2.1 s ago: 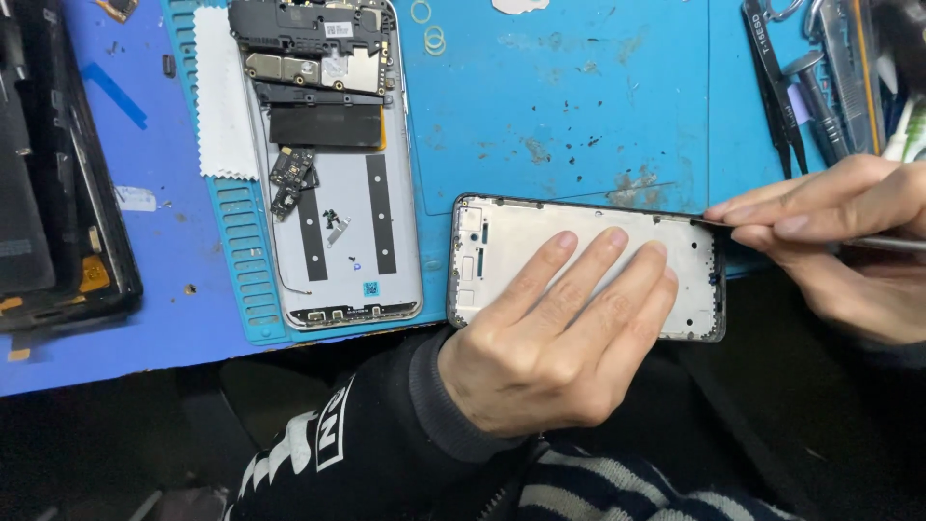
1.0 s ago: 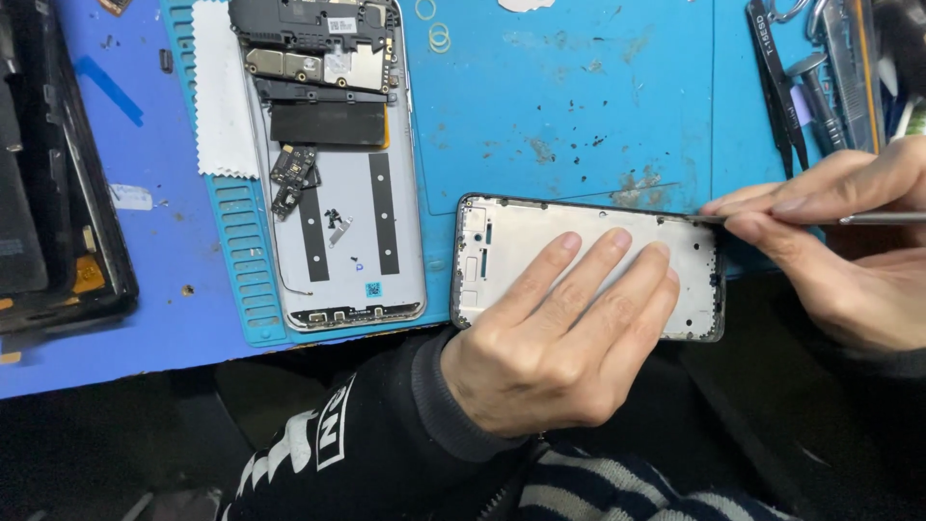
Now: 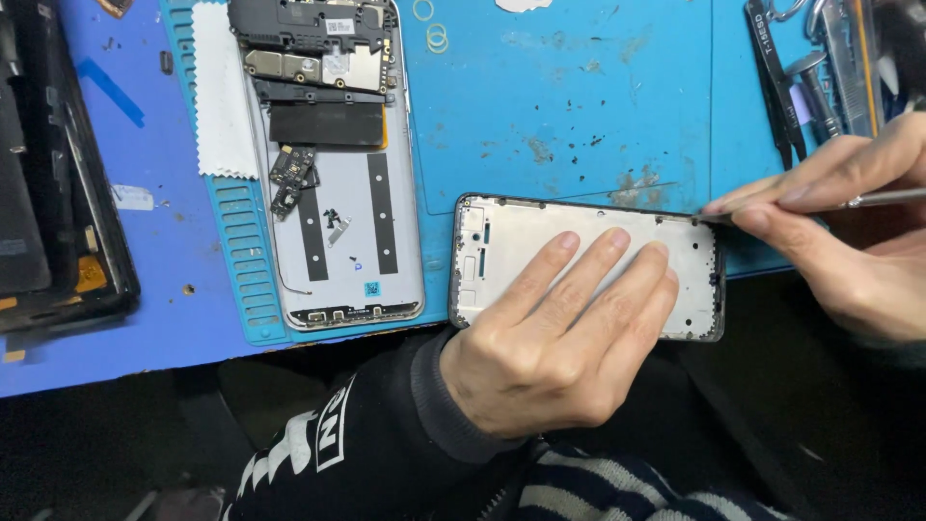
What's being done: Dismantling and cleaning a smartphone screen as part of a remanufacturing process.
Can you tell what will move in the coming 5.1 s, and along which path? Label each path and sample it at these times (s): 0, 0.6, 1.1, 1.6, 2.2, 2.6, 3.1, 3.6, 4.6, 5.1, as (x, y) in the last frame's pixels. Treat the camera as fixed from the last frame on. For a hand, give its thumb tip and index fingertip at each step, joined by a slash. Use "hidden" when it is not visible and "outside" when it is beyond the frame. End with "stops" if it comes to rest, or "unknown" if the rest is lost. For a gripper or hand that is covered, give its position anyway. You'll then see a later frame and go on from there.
metal scraper knife with flat blade: (842, 203) (812, 186) (860, 206) (848, 198) (858, 218) (848, 225) (824, 223) (816, 222) (862, 246) (821, 254)
right hand: (754, 196)/(792, 203) (733, 193)/(784, 177) (763, 207)/(754, 215) (750, 203)/(770, 197) (766, 207)/(779, 203) (754, 210)/(770, 221) (736, 210)/(792, 192) (723, 198)/(767, 201) (775, 215)/(802, 209) (742, 229)/(765, 230)

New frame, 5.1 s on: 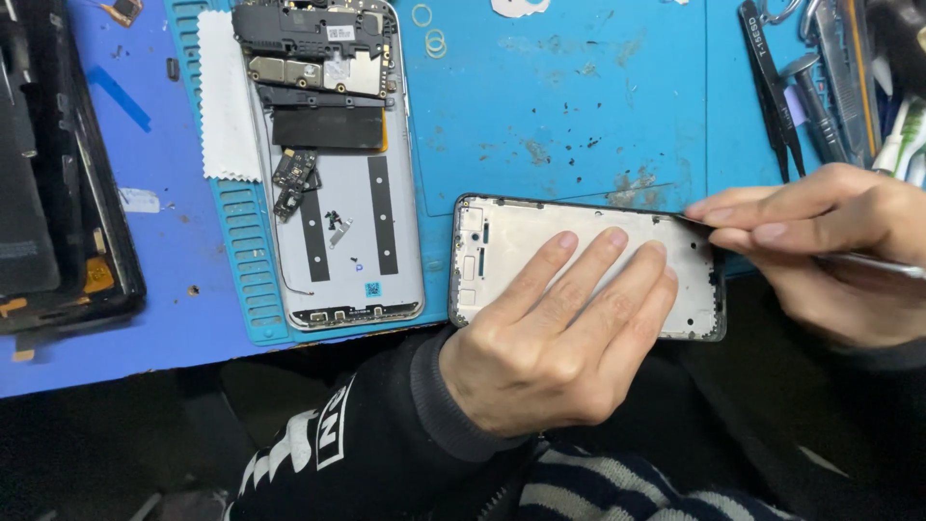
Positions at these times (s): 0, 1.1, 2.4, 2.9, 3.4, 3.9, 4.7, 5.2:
metal scraper knife with flat blade: (822, 252) (806, 242) (758, 253) (756, 250) (834, 220) (802, 262) (765, 254) (827, 250)
right hand: (742, 227)/(765, 229) (712, 221)/(731, 218) (678, 233)/(706, 220) (647, 223)/(679, 221) (754, 194)/(784, 186) (720, 241)/(743, 242) (694, 251)/(705, 244) (737, 234)/(745, 246)

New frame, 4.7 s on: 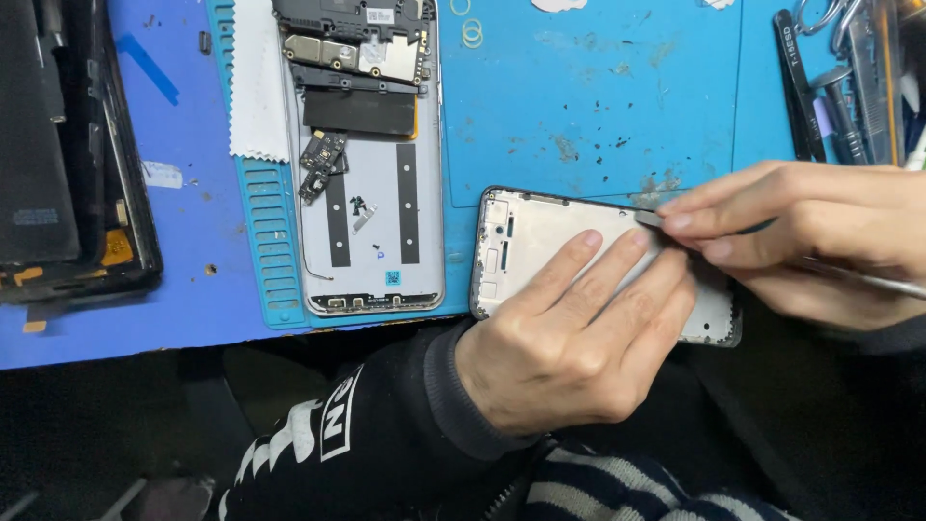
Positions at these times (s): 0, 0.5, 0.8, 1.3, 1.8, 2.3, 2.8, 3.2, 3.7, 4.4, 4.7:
metal scraper knife with flat blade: (784, 258) (844, 258) (832, 261) (819, 268) (808, 250) (836, 260) (822, 259) (823, 255) (819, 262) stops
left hand: (659, 320)/(675, 271) (660, 316)/(673, 276) (659, 320)/(674, 276) (657, 321)/(673, 274) (658, 319)/(673, 272) (667, 302)/(686, 268) (667, 299)/(692, 263) (668, 300)/(688, 266) (670, 308)/(686, 273) stops
right hand: (712, 253)/(725, 245) (754, 239)/(763, 250) (735, 234)/(772, 231) (724, 248)/(756, 252) (720, 234)/(740, 232) (764, 236)/(817, 227) (746, 244)/(786, 236) (748, 247)/(801, 235) (736, 243)/(796, 234) (739, 245)/(801, 239) (733, 244)/(798, 242)

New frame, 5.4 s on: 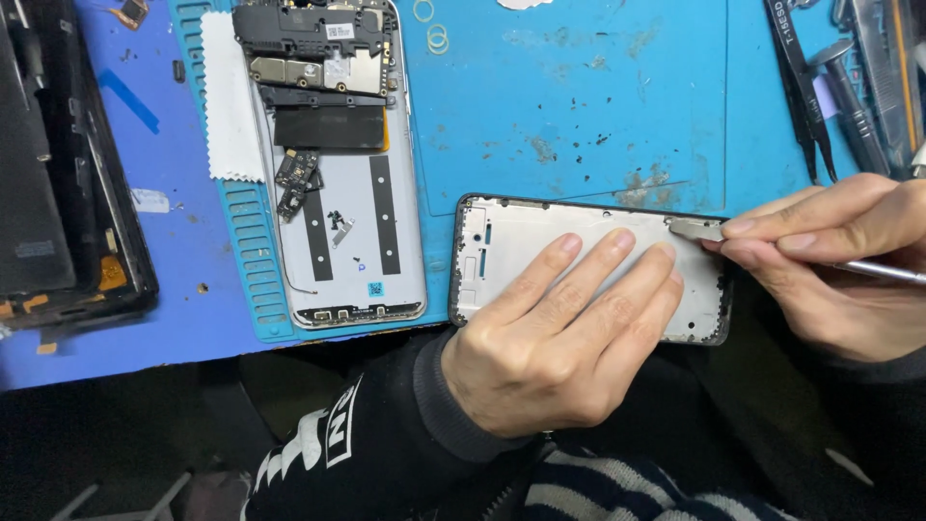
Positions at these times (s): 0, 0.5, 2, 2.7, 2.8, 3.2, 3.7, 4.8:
phone frame with silver plate and black rim: (590, 269) (590, 270) (612, 296) (600, 272) (597, 281) (604, 267) (594, 258) (600, 249)
metal scraper knife with flat blade: (828, 262) (828, 261) (752, 296) (735, 213) (787, 188) (764, 161) (785, 113) (844, 245)
left hand: (643, 316)/(662, 275) (644, 320)/(659, 279) (658, 352)/(680, 298) (641, 324)/(654, 287) (638, 327)/(657, 286) (648, 313)/(679, 270) (642, 306)/(667, 263) (648, 282)/(676, 243)
right hand: (735, 235)/(800, 224) (740, 237)/(804, 236) (771, 278)/(706, 228) (708, 211)/(689, 181) (740, 188)/(735, 162) (690, 141)/(748, 149) (751, 118)/(721, 71) (769, 237)/(822, 216)

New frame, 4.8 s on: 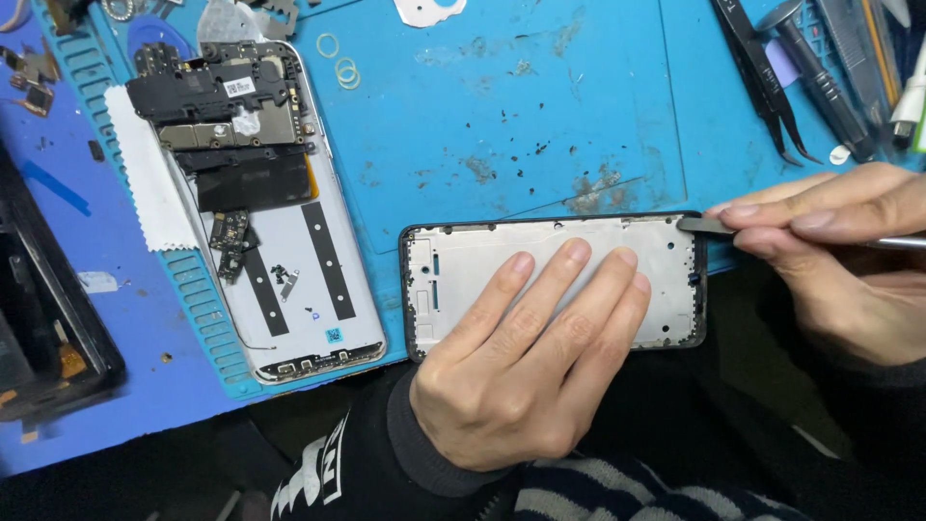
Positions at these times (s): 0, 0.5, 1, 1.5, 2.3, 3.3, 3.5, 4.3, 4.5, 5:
phone frame with silver plate and black rim: (554, 285) (554, 285) (554, 288) (554, 292) (556, 291) (554, 289) (554, 290) (549, 285) (553, 299) (557, 323)
metal scraper knife with flat blade: (839, 239) (832, 248) (832, 256) (833, 258) (825, 265) (825, 264) (824, 262) (764, 265) (748, 314) (710, 278)
left hand: (607, 318)/(633, 272) (606, 317)/(631, 272) (606, 325)/(631, 276) (605, 324)/(631, 279) (605, 326)/(631, 281) (590, 327)/(619, 283) (590, 330)/(619, 283) (587, 321)/(623, 279) (599, 334)/(629, 292) (604, 364)/(621, 319)
right hand: (757, 234)/(811, 210) (737, 233)/(793, 218) (741, 236)/(799, 224) (740, 231)/(796, 235) (726, 238)/(796, 235) (729, 242)/(800, 229) (728, 237)/(794, 238) (772, 247)/(719, 214) (762, 245)/(687, 225) (699, 258)/(686, 208)

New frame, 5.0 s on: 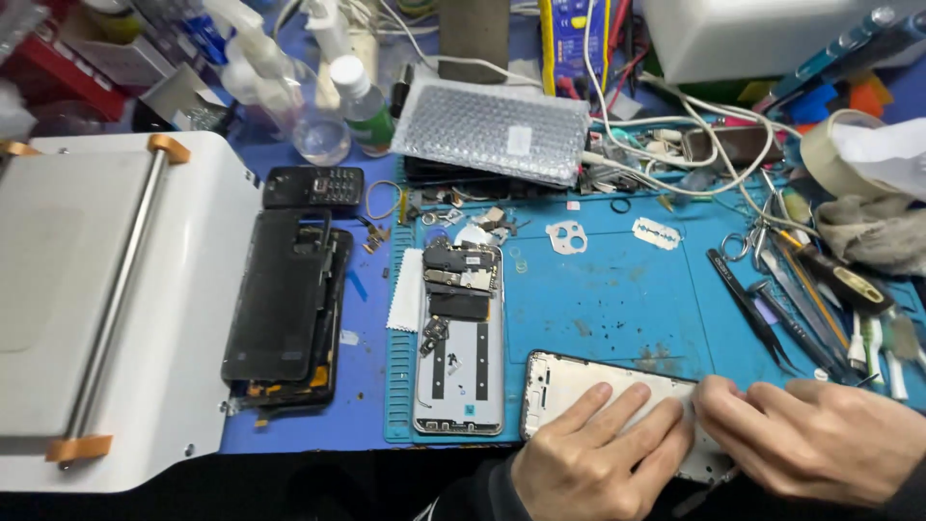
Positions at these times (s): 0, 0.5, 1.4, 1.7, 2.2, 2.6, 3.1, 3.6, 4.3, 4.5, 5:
metal scraper knife with flat blade: (752, 449) (746, 442) (775, 357) (711, 338) (695, 329) (759, 358) (840, 395) (786, 430) (772, 401) (750, 386) (787, 399)
left hand: (663, 451)/(672, 419) (663, 458)/(676, 427) (665, 451)/(678, 417) (667, 449)/(684, 413) (666, 453)/(677, 421) (655, 434)/(675, 408) (665, 433)/(676, 403) (652, 448)/(656, 416) stops
right hand: (742, 433)/(723, 389) (750, 412)/(716, 371) (755, 360)/(747, 338) (682, 342)/(698, 326) (683, 342)/(683, 295) unknown

